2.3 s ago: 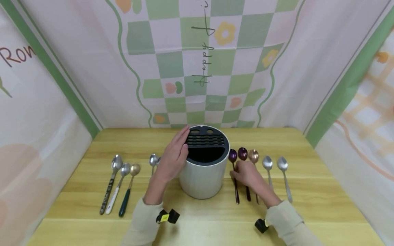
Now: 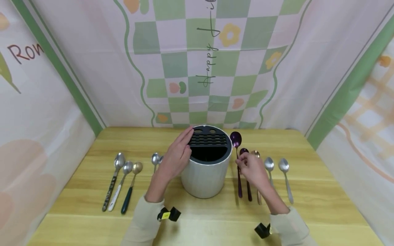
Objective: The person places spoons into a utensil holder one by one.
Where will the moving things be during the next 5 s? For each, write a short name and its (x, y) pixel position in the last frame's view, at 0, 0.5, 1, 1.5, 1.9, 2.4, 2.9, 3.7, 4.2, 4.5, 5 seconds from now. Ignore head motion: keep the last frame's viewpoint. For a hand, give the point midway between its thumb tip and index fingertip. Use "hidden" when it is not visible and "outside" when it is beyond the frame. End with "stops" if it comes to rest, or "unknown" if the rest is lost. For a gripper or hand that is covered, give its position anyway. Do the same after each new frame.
purple metal spoon: (238, 162) (237, 158) (239, 155) (240, 151) (240, 147) (240, 141) (239, 134) (238, 122) (236, 118) (229, 123) (218, 133)
right hand: (245, 162) (244, 158) (246, 156) (247, 152) (247, 149) (246, 144) (246, 138) (243, 128) (241, 123) (234, 126) (224, 138)

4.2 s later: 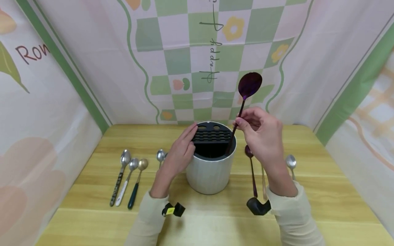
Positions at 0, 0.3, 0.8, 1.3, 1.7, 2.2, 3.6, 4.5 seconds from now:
purple metal spoon: (240, 113) (233, 119) (222, 129) (217, 136) (213, 140) (212, 137) (200, 140) (200, 140)
right hand: (245, 119) (238, 122) (228, 134) (225, 140) (223, 140) (222, 137) (253, 144) (261, 158)

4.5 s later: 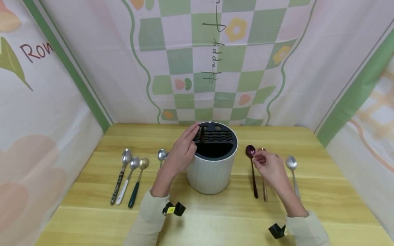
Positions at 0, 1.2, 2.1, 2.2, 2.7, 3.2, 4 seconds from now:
purple metal spoon: (253, 170) (253, 170) (252, 169) (252, 169) (255, 166) (254, 161) (253, 152)
right hand: (262, 159) (261, 168) (262, 161) (261, 166) (264, 165) (262, 159) (261, 150)

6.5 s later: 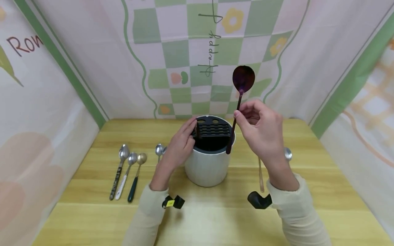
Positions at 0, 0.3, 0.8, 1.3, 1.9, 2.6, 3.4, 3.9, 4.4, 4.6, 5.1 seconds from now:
purple metal spoon: (238, 109) (233, 106) (223, 111) (218, 122) (214, 127) (211, 130) (208, 133) (209, 133) (209, 132) (208, 133) (212, 135)
right hand: (245, 113) (241, 108) (232, 114) (227, 123) (224, 127) (222, 131) stops

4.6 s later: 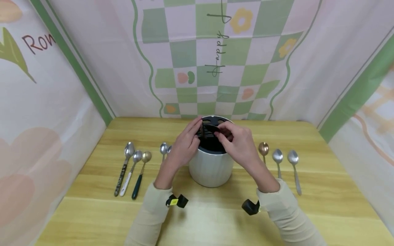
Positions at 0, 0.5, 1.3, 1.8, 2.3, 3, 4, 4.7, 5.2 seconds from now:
purple metal spoon: (213, 134) (217, 136) (213, 147) stops
copper metal spoon: (265, 163) (265, 163) (265, 163) (265, 163) (265, 163) (265, 163) (266, 171) (270, 166) (273, 161)
right hand: (225, 132) (224, 132) (243, 134) (264, 143) (271, 151) (273, 162) (276, 165) (275, 160) (276, 154)

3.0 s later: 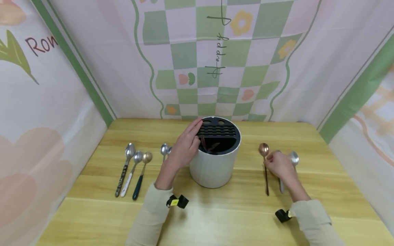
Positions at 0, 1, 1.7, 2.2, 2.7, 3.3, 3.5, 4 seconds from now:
copper metal spoon: (266, 168) (266, 169) (268, 164) (270, 159) (269, 156) (270, 151) (270, 150) (271, 145)
right hand: (273, 162) (277, 165) (276, 160) (276, 155) (277, 151) (276, 147) (276, 145) (275, 142)

